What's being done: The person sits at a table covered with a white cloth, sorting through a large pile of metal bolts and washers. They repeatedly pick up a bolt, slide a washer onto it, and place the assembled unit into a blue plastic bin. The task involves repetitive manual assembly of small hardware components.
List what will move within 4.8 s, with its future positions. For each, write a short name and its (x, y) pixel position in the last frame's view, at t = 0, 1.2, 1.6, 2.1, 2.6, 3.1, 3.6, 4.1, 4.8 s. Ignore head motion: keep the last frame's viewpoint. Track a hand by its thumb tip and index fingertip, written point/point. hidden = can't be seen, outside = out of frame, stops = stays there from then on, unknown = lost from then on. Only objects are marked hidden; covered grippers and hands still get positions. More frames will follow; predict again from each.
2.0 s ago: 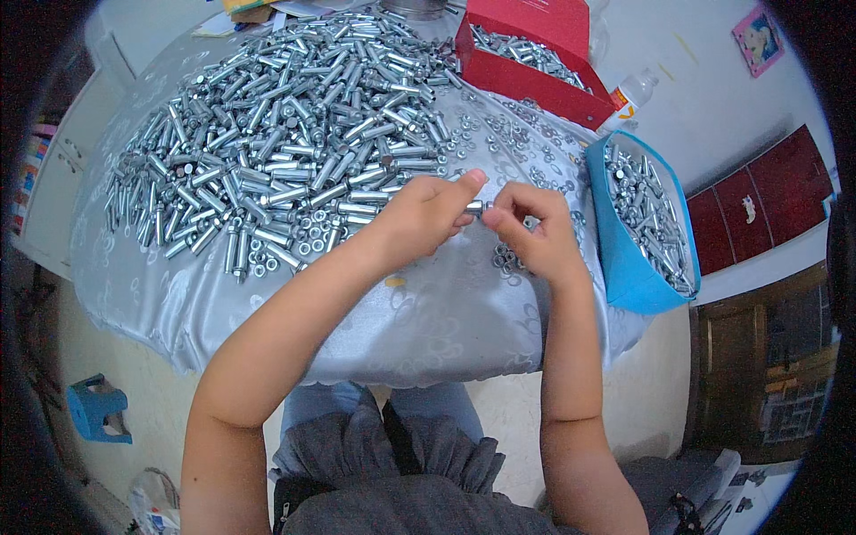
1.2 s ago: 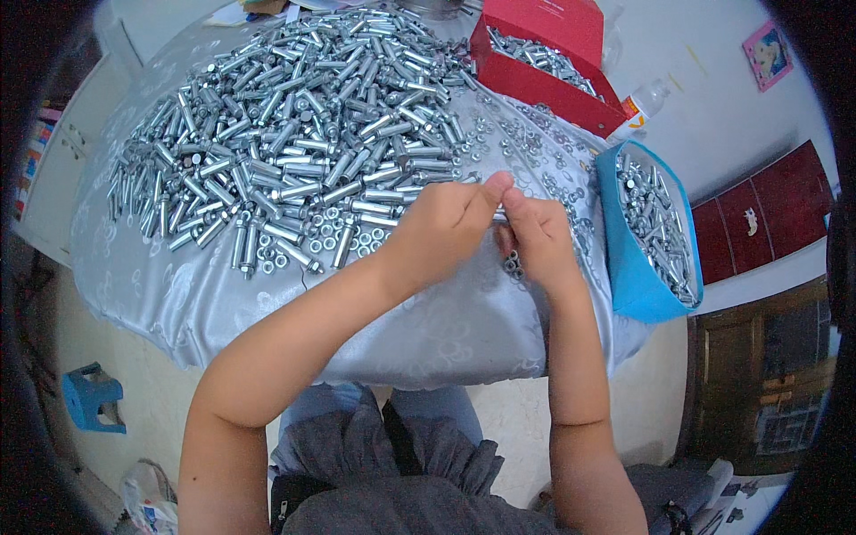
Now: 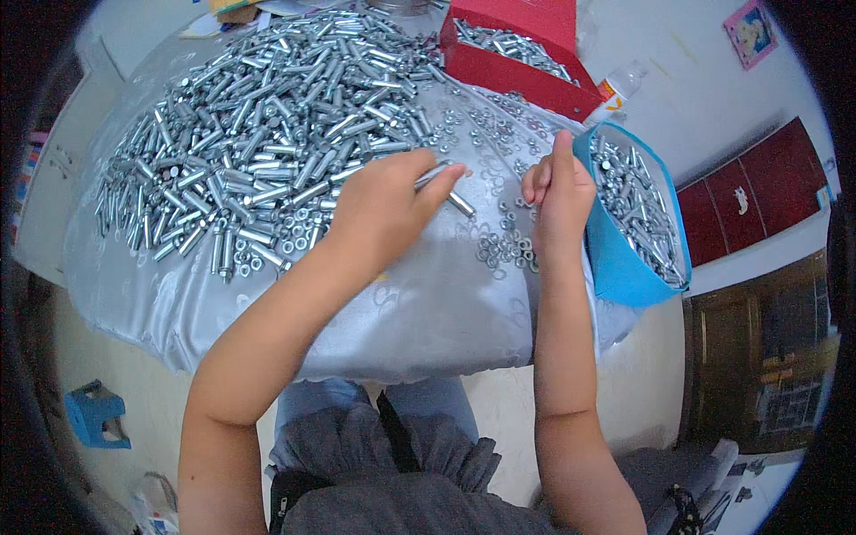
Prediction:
silver expansion bolt: hidden hidden hidden hidden hidden hidden (427, 81) (433, 165) (433, 166)
left hand: (458, 171)/(426, 183) (294, 102)/(297, 110) (290, 94)/(293, 99) (204, 90)/(206, 84) (237, 92)/(235, 84) (265, 92)/(262, 83) (280, 94)/(277, 75) (435, 145)/(424, 147) (409, 149)/(415, 154)
right hand: (557, 135)/(541, 182) (474, 123)/(477, 117) (444, 84)/(453, 76) (458, 86)/(453, 77) (444, 76)/(458, 66) (415, 69)/(435, 73) (424, 89)/(436, 93) (436, 182)/(437, 176) (455, 165)/(455, 162)

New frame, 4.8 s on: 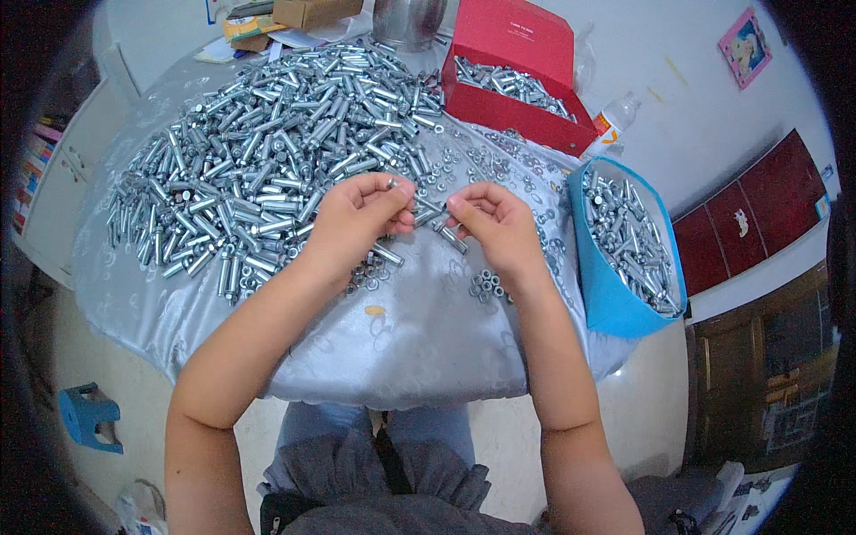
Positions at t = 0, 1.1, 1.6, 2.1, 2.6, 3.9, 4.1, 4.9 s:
silver expansion bolt: (431, 205) (428, 224) (436, 197) (431, 224) (417, 214) (425, 217) stops
left hand: (407, 189)/(414, 193) (428, 218)/(432, 218) (412, 194)/(420, 192) (440, 219)/(440, 233) (419, 203)/(427, 221) (426, 208)/(433, 224) stops
right hand: (451, 205)/(452, 201) (437, 228)/(444, 196) (455, 210)/(458, 187) (439, 233)/(443, 218) (525, 199)/(528, 193) (509, 194)/(504, 181) (507, 194)/(505, 186) (514, 196)/(514, 181)

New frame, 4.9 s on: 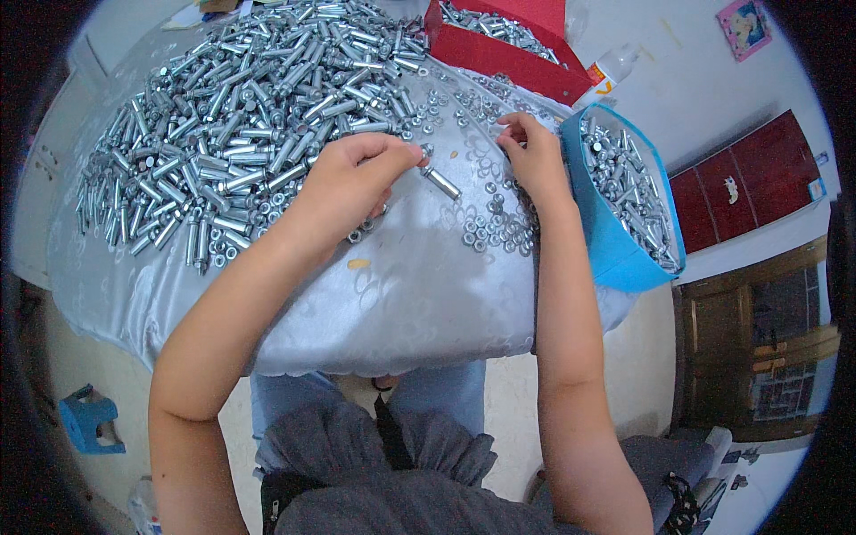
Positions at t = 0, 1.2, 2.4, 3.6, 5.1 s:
silver expansion bolt: (413, 158) (424, 167) (412, 156) (415, 171) (394, 146)
small metal washer: hidden (492, 129) (488, 128) (427, 172) hidden
left hand: (417, 148)/(423, 167) (427, 159)/(433, 176) (413, 151)/(420, 165) (416, 160)/(414, 185) (397, 127)/(403, 150)
right hand: (504, 140)/(504, 124) (499, 133)/(496, 124) (491, 125)/(488, 119) (435, 175)/(427, 159) (411, 191)/(411, 166)

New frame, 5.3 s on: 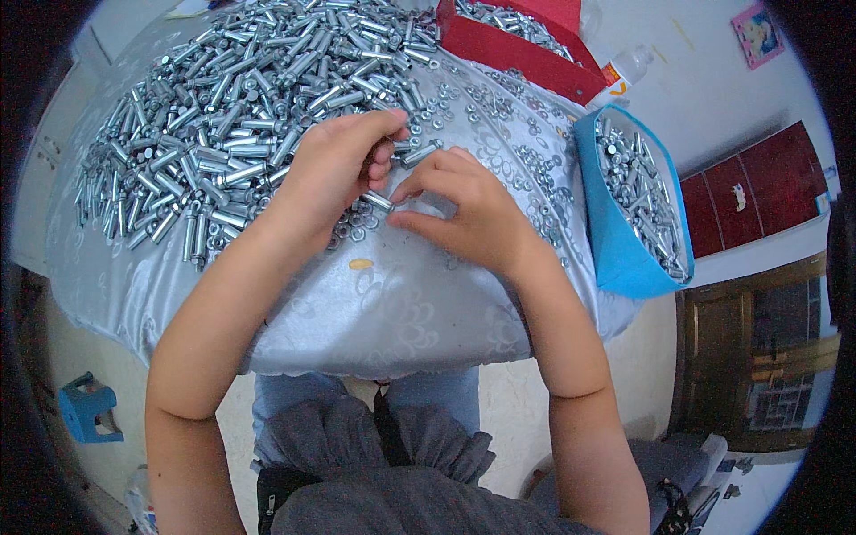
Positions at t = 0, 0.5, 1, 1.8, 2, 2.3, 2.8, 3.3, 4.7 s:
silver expansion bolt: (395, 134) (397, 135) (396, 138) (411, 157) (402, 161) (409, 160) (409, 166) (409, 168) (412, 159)
left hand: (398, 115)/(401, 139) (403, 117)/(406, 143) (394, 113)/(399, 145) (413, 126)/(408, 181) (403, 115)/(402, 155) (403, 113)/(409, 141) (402, 124)/(411, 151) stops
right hand: (404, 223)/(402, 198) (383, 237)/(387, 206) (426, 177)/(434, 160) (433, 172)/(435, 145) (428, 179)/(432, 154) (431, 177)/(439, 160) (431, 180)/(440, 159) (437, 191)/(449, 162) (417, 186)/(428, 170)

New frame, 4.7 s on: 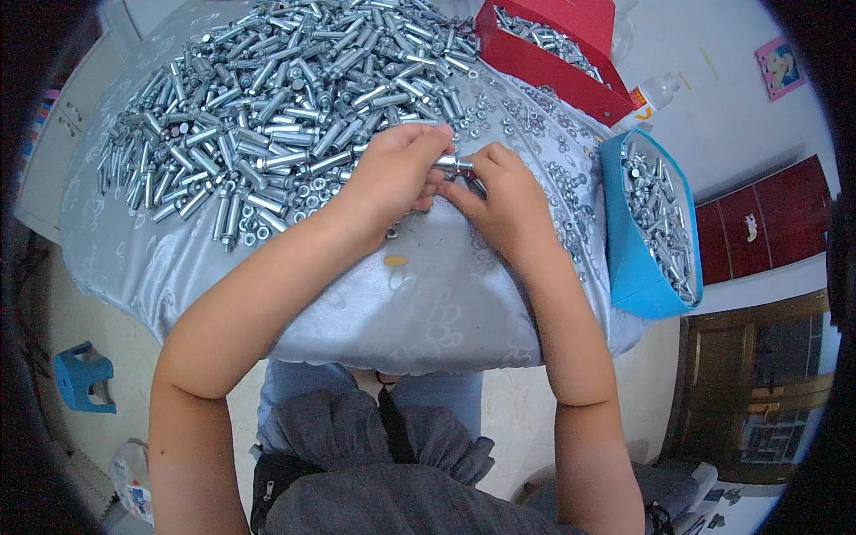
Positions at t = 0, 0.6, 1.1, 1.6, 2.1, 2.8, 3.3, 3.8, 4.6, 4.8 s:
silver expansion bolt: (449, 165) (448, 159) (452, 167) (449, 166) (452, 177) (453, 176) (453, 178) (456, 175) (436, 107) hidden
left hand: (450, 126)/(450, 153) (443, 124)/(443, 149) (447, 131)/(452, 158) (447, 129)/(447, 156) (455, 139)/(456, 167) (457, 140)/(456, 168) (460, 143)/(460, 160) (455, 142)/(458, 167) (432, 80)/(459, 133) (334, 66)/(390, 88)
right hand: (451, 190)/(462, 176) (478, 172)/(479, 149) (468, 186)/(469, 168) (467, 190)/(476, 163) (468, 202)/(475, 169) (461, 197)/(482, 188) (461, 191)/(470, 205) (465, 185)/(481, 193) (568, 124)/(547, 156) (562, 126)/(543, 158)

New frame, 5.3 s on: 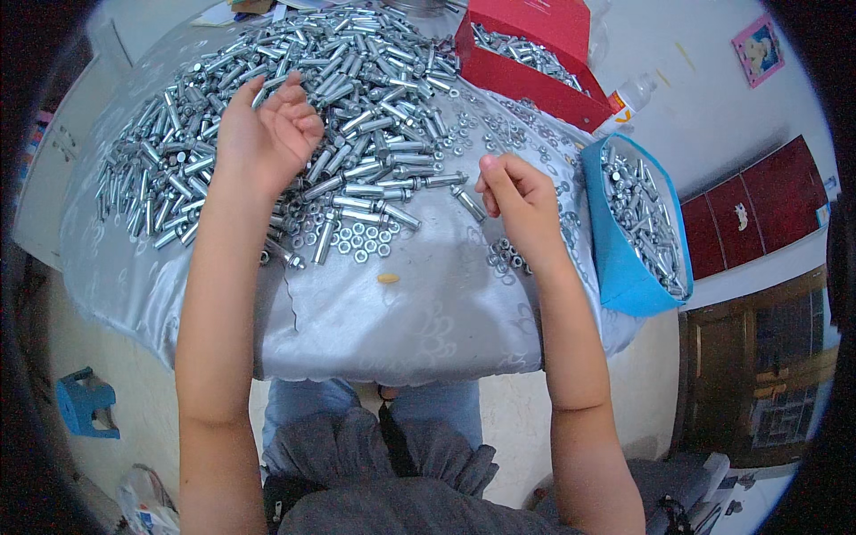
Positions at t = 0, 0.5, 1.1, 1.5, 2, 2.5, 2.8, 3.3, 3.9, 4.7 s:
left hand: (268, 77)/(298, 75) (295, 91)/(279, 63) (297, 116)/(291, 84) (294, 112)/(290, 89) (299, 107)/(289, 90) (300, 105)/(278, 86) (306, 115)/(274, 99) (288, 79)/(289, 80) (274, 98)/(278, 89) (266, 106)/(268, 95)
right hand: (486, 159)/(479, 191) (477, 170)/(478, 188) (478, 172)/(479, 191) (481, 168)/(481, 186) (481, 168)/(477, 183) (474, 176)/(474, 189) (483, 169)/(482, 182) stops

